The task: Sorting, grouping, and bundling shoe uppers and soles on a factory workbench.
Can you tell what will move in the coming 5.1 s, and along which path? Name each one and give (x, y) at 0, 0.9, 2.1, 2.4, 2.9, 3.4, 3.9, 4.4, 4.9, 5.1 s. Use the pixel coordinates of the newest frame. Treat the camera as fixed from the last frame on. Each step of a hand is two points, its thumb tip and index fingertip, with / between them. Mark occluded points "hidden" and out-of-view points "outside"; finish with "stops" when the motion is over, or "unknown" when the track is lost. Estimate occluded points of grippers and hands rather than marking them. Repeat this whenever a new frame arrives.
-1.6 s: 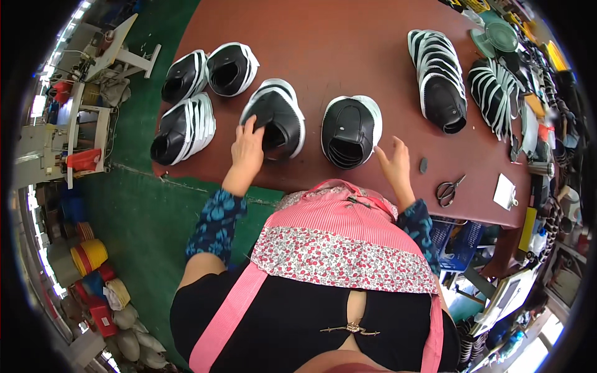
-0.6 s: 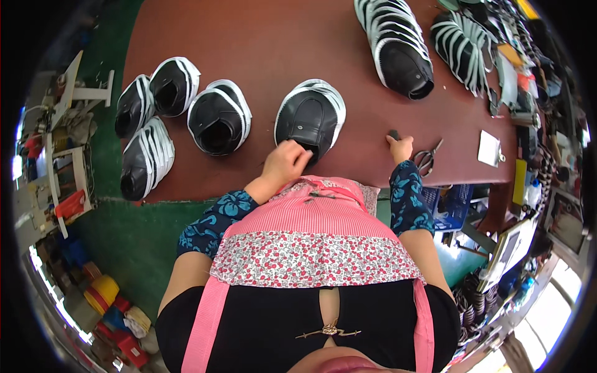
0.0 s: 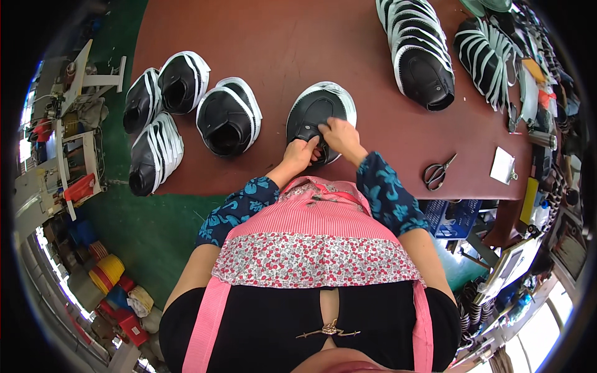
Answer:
black-handled scissors: (439, 173) (439, 173) (440, 174) (349, 161) (275, 179) (276, 178) (266, 192) (270, 185) (262, 177) (265, 176)
small grey rubber block: (401, 146) (362, 132) (375, 164) stops
short stack of black shoe uppers: (320, 119) (323, 139) (320, 123) stops
left hand: (318, 136)/(318, 151) (276, 110)/(316, 133) (256, 179)/(246, 165) (248, 179)/(236, 174) (249, 178)/(243, 176) (248, 178)/(243, 176) (249, 178)/(244, 177) (250, 179)/(243, 178) (266, 177)/(250, 171) (268, 175)/(252, 172)
right hand: (323, 121)/(332, 124) (370, 116)/(354, 119) (436, 174)/(437, 174) (358, 162)/(360, 154) (304, 181)/(303, 164) (304, 180)/(303, 163) (293, 191)/(298, 175) (295, 187)/(301, 173) (294, 178)/(291, 162) (295, 178)/(290, 164)

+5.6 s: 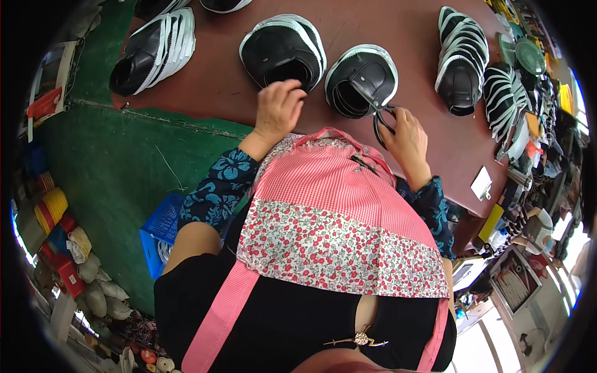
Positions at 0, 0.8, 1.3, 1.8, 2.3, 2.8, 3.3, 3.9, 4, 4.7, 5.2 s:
black-handled scissors: (377, 109) (433, 146) (435, 152) (435, 152) (435, 152) (435, 152) (435, 152) (435, 152) (435, 152) (435, 152) (430, 145)
short stack of black shoe uppers: (361, 81) (361, 81) (365, 85) (378, 78) (368, 85) (383, 95) (369, 79) (375, 78) (376, 74) (361, 36) outside
nested pile of black shoe uppers: (283, 54) (285, 53) (272, 50) (302, 45) (285, 45) (285, 45) (274, 40) (261, 45) stops
left hand: (305, 102)/(300, 96) (305, 95)/(300, 79) (282, 91)/(278, 79) (313, 104)/(307, 97) (328, 76)/(320, 66) (351, 69)/(358, 73) (295, 97)/(293, 88) (359, 73)/(368, 77) (361, 68)/(375, 74) (354, 25)/(360, 17) outside
right hand: (381, 123)/(392, 112) (421, 146)/(431, 146) (388, 114)/(386, 122) (375, 95)/(378, 105) (388, 112)/(388, 120) (429, 115)/(411, 100) (389, 98)/(382, 106) (408, 121)/(399, 124) (423, 120)/(406, 112) (422, 116)/(418, 111) (439, 142)/(441, 142)

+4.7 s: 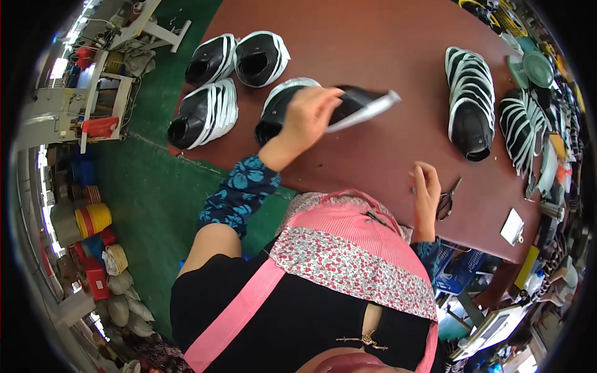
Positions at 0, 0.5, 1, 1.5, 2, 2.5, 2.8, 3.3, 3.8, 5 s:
short stack of black shoe uppers: (354, 105) (269, 47) hidden hidden hidden hidden hidden hidden hidden hidden
stack of white-edged black shoe uppers: (471, 121) (471, 121) (471, 121) (460, 115) (395, 147) (392, 150) (409, 151) (397, 149) (430, 140) (393, 146)
stack of white-edged black shoe uppers: (467, 70) (467, 70) (474, 73) (467, 86) stops
left hand: (335, 101)/(338, 94) (262, 63)/(259, 56) (448, 164)/(452, 158) (470, 165)/(466, 148) (387, 187)/(390, 177) (354, 142)/(353, 133) (372, 167)/(366, 142) (387, 149)/(384, 141) (313, 143)/(306, 128) (345, 156)/(344, 146)
right hand: (418, 169)/(415, 165) (455, 191)/(457, 191) (504, 95)/(500, 93) (475, 124)/(475, 127) (411, 173)/(417, 172) (410, 173)/(408, 173) (414, 168)/(410, 168) (412, 171)/(411, 176) (425, 168)/(417, 160) (414, 166)/(412, 163)

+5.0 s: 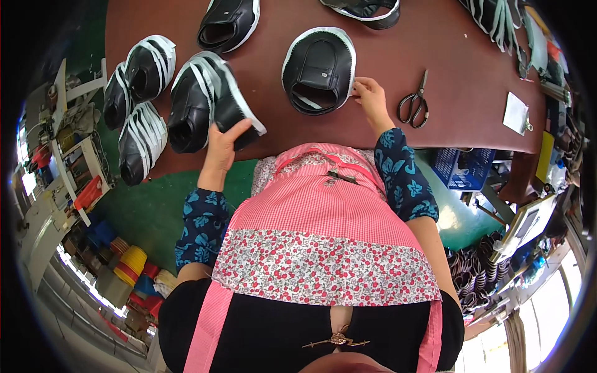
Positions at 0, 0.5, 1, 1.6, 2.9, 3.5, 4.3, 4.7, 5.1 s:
stack of white-edged black shoe uppers: (319, 71) (319, 72) (315, 71) (292, 74) (227, 27) stops
stack of white-edged black shoe uppers: outside outside outside outside outside outside outside (354, 4) (317, 89)
single black shoe upper: (362, 10) (362, 10) (362, 10) (362, 10) (347, 57) (215, 23) (225, 24) (225, 24) hidden
left hand: (249, 123)/(246, 110) (197, 154)/(185, 149) (282, 125)/(276, 114) (306, 114)/(291, 104) (286, 29)/(311, 29) (228, 46)/(226, 38) (182, 152)/(172, 150) (197, 133)/(191, 129) (315, 143)/(300, 145)
right hand: (356, 81)/(354, 79) (356, 81)/(353, 80) (314, 108)/(311, 101) (340, 68)/(341, 65) (411, 49)/(391, 33) (377, 102)/(367, 82) outside (390, 6)/(378, 8) (352, 93)/(344, 97)

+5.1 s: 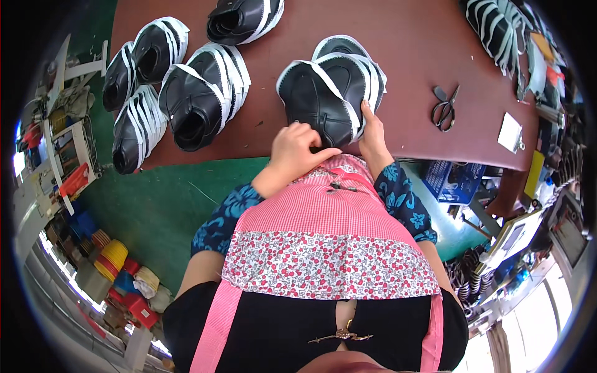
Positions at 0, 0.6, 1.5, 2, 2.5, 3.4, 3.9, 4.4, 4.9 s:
small grey rubber block: (439, 93) (439, 93) (439, 93) (439, 93) (439, 93) hidden hidden (387, 103) (396, 97)
stack of white-edged black shoe uppers: (331, 93) (333, 93) (339, 89) (345, 88) (342, 88) (342, 83) (341, 85) (347, 84) (347, 84)
left hand: (330, 145)/(314, 146) (320, 141)/(321, 145) (275, 151)/(274, 138) (217, 142)/(204, 144) (225, 112)/(217, 106) (345, 104)/(348, 114) (334, 103)/(337, 116) (299, 136)/(300, 122) (282, 136)/(282, 122)
right hand: (365, 101)/(354, 104) (365, 113)/(372, 109) (371, 104)/(375, 106) (380, 100)/(383, 104) (402, 94)/(404, 93) (361, 92)/(365, 102) (367, 92)/(371, 101) (373, 101)/(373, 99) (390, 92)/(387, 88)

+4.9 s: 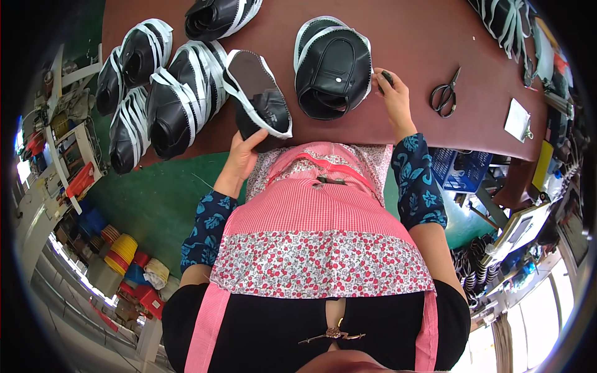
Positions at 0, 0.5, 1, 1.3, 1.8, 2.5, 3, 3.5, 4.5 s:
small grey rubber block: (386, 80) (385, 75) (384, 69) (383, 66) (387, 75) (396, 70) (396, 64) (398, 64) (414, 20)
stack of white-edged black shoe uppers: (222, 16) (222, 16) (222, 16) (222, 16) (222, 16) (222, 16) outside outside (330, 5)
stack of white-edged black shoe uppers: (333, 68) (335, 65) (332, 59) (336, 63) (336, 63) (302, 36) outside outside (326, 3)
left hand: (263, 129)/(264, 114) (310, 107)/(310, 97) (306, 97)/(305, 92) (317, 124)/(310, 110) (260, 132)/(260, 117) (298, 90)/(282, 96) (227, 28)/(218, 23) outside (157, 72)/(148, 64)
right hand: (381, 75)/(378, 71) (318, 59)/(330, 57) (330, 36)/(341, 38) (383, 53)/(382, 66) (384, 63)/(377, 67) (401, 57)/(395, 65) (402, 54)/(396, 63) (403, 54)/(395, 61) (258, 23)/(279, 10)

